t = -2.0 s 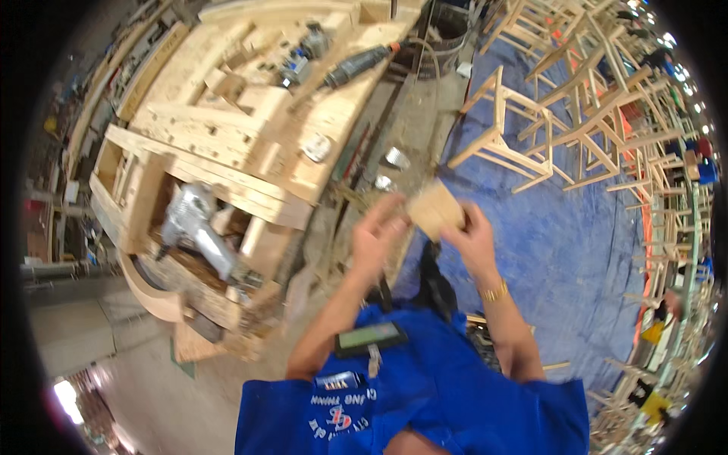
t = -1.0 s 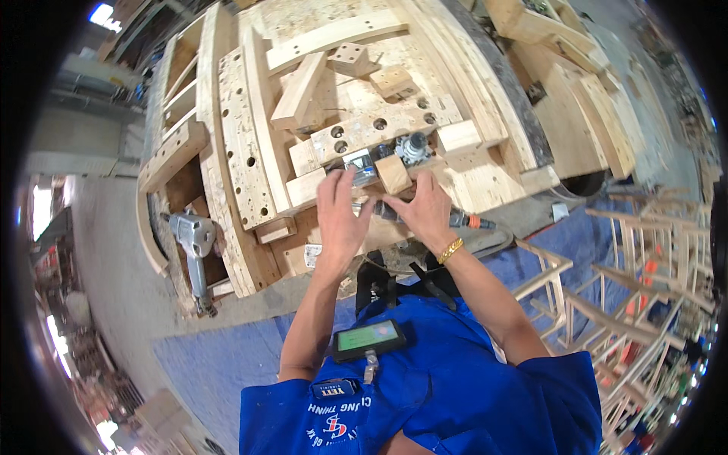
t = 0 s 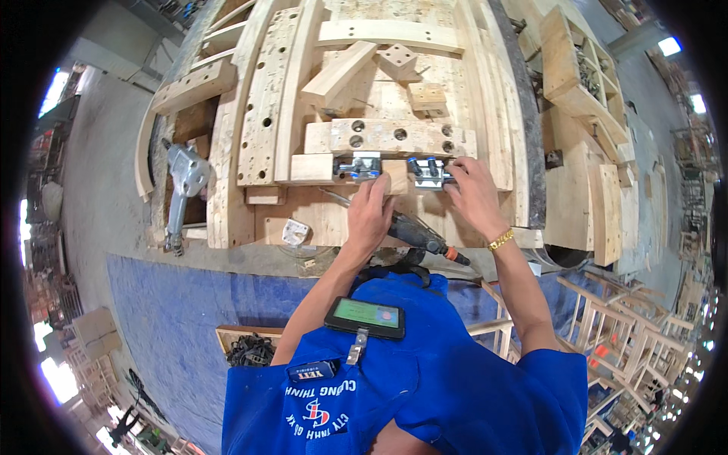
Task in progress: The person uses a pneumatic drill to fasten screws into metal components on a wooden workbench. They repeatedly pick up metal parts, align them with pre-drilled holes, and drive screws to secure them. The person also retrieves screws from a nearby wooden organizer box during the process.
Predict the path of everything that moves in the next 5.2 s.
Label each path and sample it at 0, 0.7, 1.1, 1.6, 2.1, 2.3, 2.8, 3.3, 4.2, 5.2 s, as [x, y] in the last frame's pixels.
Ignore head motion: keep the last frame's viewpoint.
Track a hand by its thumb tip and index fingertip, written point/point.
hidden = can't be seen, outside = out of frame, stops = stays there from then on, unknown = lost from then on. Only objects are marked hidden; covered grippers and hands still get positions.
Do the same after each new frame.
metal pneumatic cylinder with blue fittings: [363, 167] [363, 167] [363, 167] [363, 167] [363, 167] [363, 167] [359, 164] [369, 160] [377, 161] [377, 161]
metal pneumatic cylinder with blue fittings: [429, 173] [431, 199] [484, 232] [477, 222] [434, 168] [411, 169] [417, 166] [421, 160] [424, 159] [450, 380]
left hand: [392, 199]/[387, 176] [404, 217]/[389, 195] [463, 251]/[471, 223] [401, 216]/[401, 198] [349, 207]/[343, 188] [363, 207]/[353, 178] [344, 198]/[330, 163] [366, 180]/[358, 161] [374, 215]/[369, 194] [445, 421]/[481, 375]
right hand: [449, 187]/[450, 164] [429, 220]/[436, 187] [478, 258]/[492, 224] [469, 234]/[484, 216] [445, 188]/[438, 153] [424, 180]/[405, 152] [439, 186]/[446, 166] [426, 185]/[438, 159] [451, 176]/[449, 166] [552, 362]/[480, 326]

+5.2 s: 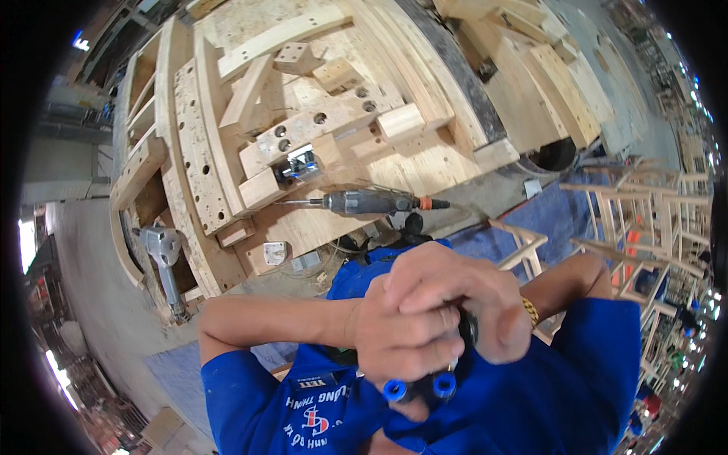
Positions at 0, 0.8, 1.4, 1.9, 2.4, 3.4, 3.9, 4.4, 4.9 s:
metal pneumatic cylinder with blue fittings: [300, 164] [290, 176] [313, 214] [393, 386] [319, 239] [294, 171] [296, 177] stops
metal pneumatic cylinder with blue fittings: [438, 353] [406, 163] stops
left hand: [430, 405]/[449, 341] [285, 207]/[257, 179] [309, 235]/[285, 214] [347, 425]/[371, 316] [329, 273]/[296, 214] [296, 191]/[277, 177] [299, 196]/[276, 177] [298, 207]/[271, 183] [297, 199]/[275, 179]
right hand: [522, 301]/[405, 288] [417, 163]/[416, 153] [322, 248]/[293, 185] [350, 407]/[327, 400] [302, 273]/[291, 219] [322, 179]/[323, 160] [318, 187]/[318, 165] [316, 201]/[318, 175] [313, 195]/[320, 153]

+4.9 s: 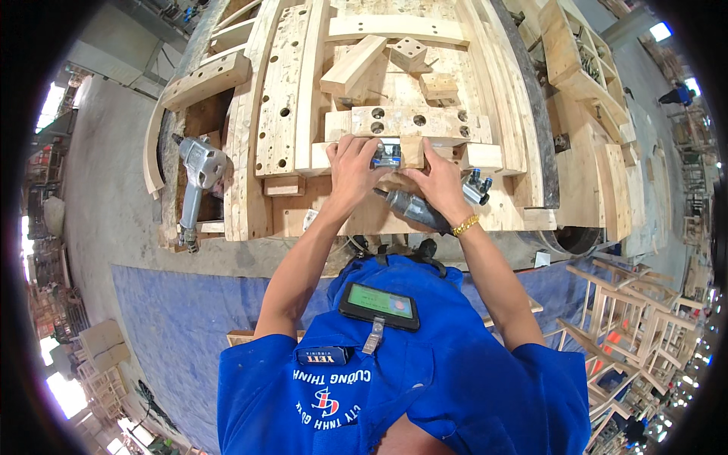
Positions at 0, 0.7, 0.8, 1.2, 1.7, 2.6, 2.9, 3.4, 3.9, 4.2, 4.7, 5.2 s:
small wooden block: [412, 152] [412, 139] [411, 139] [413, 135] [410, 140] [426, 161] [426, 183] [401, 227] [376, 225] [352, 221] [339, 224] [339, 227]
metal pneumatic cylinder with blue fittings: [386, 154] [388, 134] [388, 131] [391, 123] [386, 126] [401, 161] [407, 188] [380, 232] [367, 238] [365, 227] [351, 222] [349, 225]
left hand: [387, 170]/[379, 142] [386, 154]/[379, 126] [384, 152]/[380, 123] [381, 148]/[383, 117] [380, 151]/[378, 115] [394, 176]/[394, 137] [387, 203]/[413, 173] [386, 273]/[390, 201] [367, 256]/[357, 211] [362, 241]/[350, 200] [350, 244]/[343, 208] [343, 244]/[339, 212]
right hand: [406, 173]/[426, 140] [412, 161]/[423, 129] [412, 158]/[423, 128] [413, 152]/[424, 123] [413, 158]/[422, 127] [418, 184]/[435, 151] [410, 212]/[425, 175] [403, 249]/[396, 222] [383, 249]/[379, 223] [392, 249]/[405, 224] [368, 242]/[359, 203] [361, 239]/[355, 210]

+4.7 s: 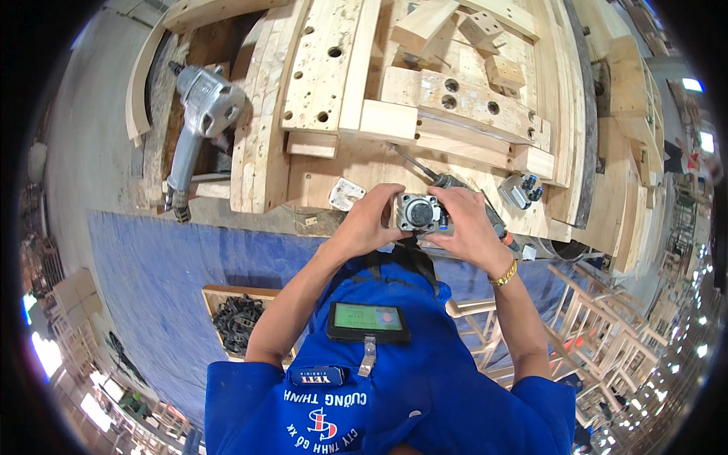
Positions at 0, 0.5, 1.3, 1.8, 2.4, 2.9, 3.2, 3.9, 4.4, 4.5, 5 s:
small wooden block: [397, 209] [396, 212] [410, 185] [417, 175] hidden hidden hidden hidden hidden hidden hidden
metal pneumatic cylinder with blue fittings: [420, 213] [416, 215] [424, 203] [428, 195] [431, 205] [435, 202] [428, 203] [481, 204] stops
dark pneumatic screwdriver with orange collar: [461, 191] [461, 191] [461, 191] [461, 191] [461, 191] [461, 191] [461, 191] [478, 188] [495, 197] [509, 217] [546, 248]
left hand: [405, 234]/[404, 189] [395, 233]/[398, 193] [410, 216]/[410, 174] [412, 206]/[415, 168] [420, 220]/[420, 178] [423, 221]/[424, 182] [414, 223]/[416, 183] [518, 210]/[533, 173] [535, 222]/[544, 200] [549, 241]/[561, 218] [589, 281]/[608, 258]
right hand: [432, 238]/[433, 189] [422, 232]/[422, 196] [438, 219]/[436, 176] [446, 205]/[443, 169] [449, 221]/[452, 184] [452, 224]/[456, 187] [443, 224]/[448, 189] [531, 238]/[519, 230] [556, 250]/[549, 245] [555, 260]/[548, 257] [593, 293]/[587, 295]

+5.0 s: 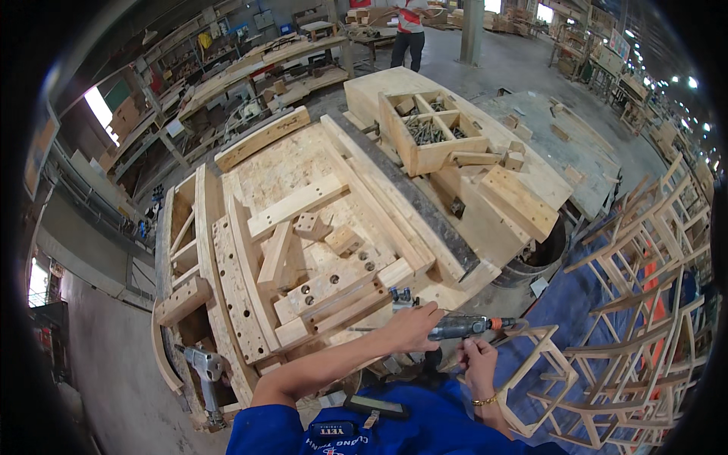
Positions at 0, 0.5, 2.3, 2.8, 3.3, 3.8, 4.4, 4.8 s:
metal pneumatic cylinder with blue fittings: [341, 360] [341, 360] [341, 360] [341, 360] [335, 377] stops
dark pneumatic screwdriver with orange collar: [457, 326] [486, 299] [512, 315] [507, 308] [435, 316] [423, 334] [412, 371] [408, 372]
left hand: [434, 343]/[436, 316] [476, 313]/[472, 283] [334, 376]/[336, 375] [363, 405]/[355, 389] [339, 383]/[320, 367] [336, 378]/[322, 363] stops
right hand: [468, 337]/[463, 343] [505, 296]/[496, 299] [390, 399]/[376, 348] [368, 401]/[343, 342] [289, 389]/[263, 341] [279, 378]/[268, 338] [287, 358]/[281, 341] [282, 354]/[278, 340]

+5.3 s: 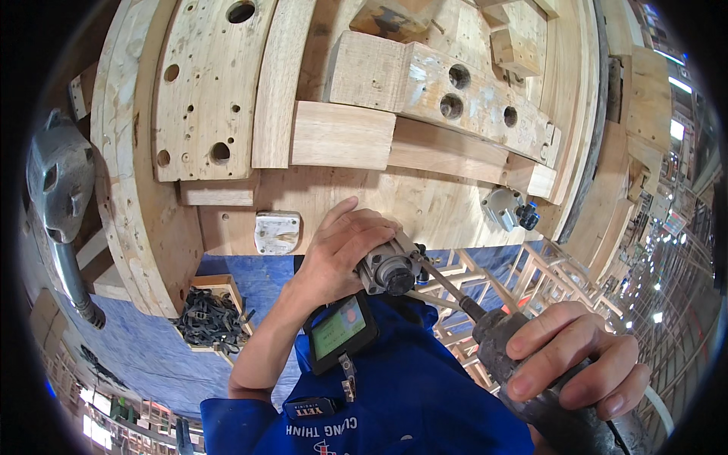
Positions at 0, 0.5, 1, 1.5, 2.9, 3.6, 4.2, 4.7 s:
small wooden block: hidden hidden hidden hidden hidden [458, 304] [525, 326] hidden
metal pneumatic cylinder with blue fittings: [389, 268] [390, 269] [388, 269] [389, 269] [391, 275] [422, 288] [519, 323] [455, 251]
dark pneumatic screwdriver with orange collar: [546, 382] [547, 376] [542, 380] [539, 382] [553, 420] [623, 404] [626, 395] [643, 362]
left hand: [383, 268]/[388, 235] [381, 267]/[392, 235] [379, 268]/[390, 235] [383, 272]/[386, 235] [382, 277]/[393, 243] [449, 316]/[419, 258] [530, 346]/[522, 281] [461, 265]/[462, 231]
right hand: [569, 430]/[605, 406] [589, 420]/[598, 405] [579, 425]/[586, 409] [576, 425]/[582, 416] outside/[605, 425] [610, 429]/[649, 373] [617, 417]/[650, 372] [641, 367]/[652, 343]

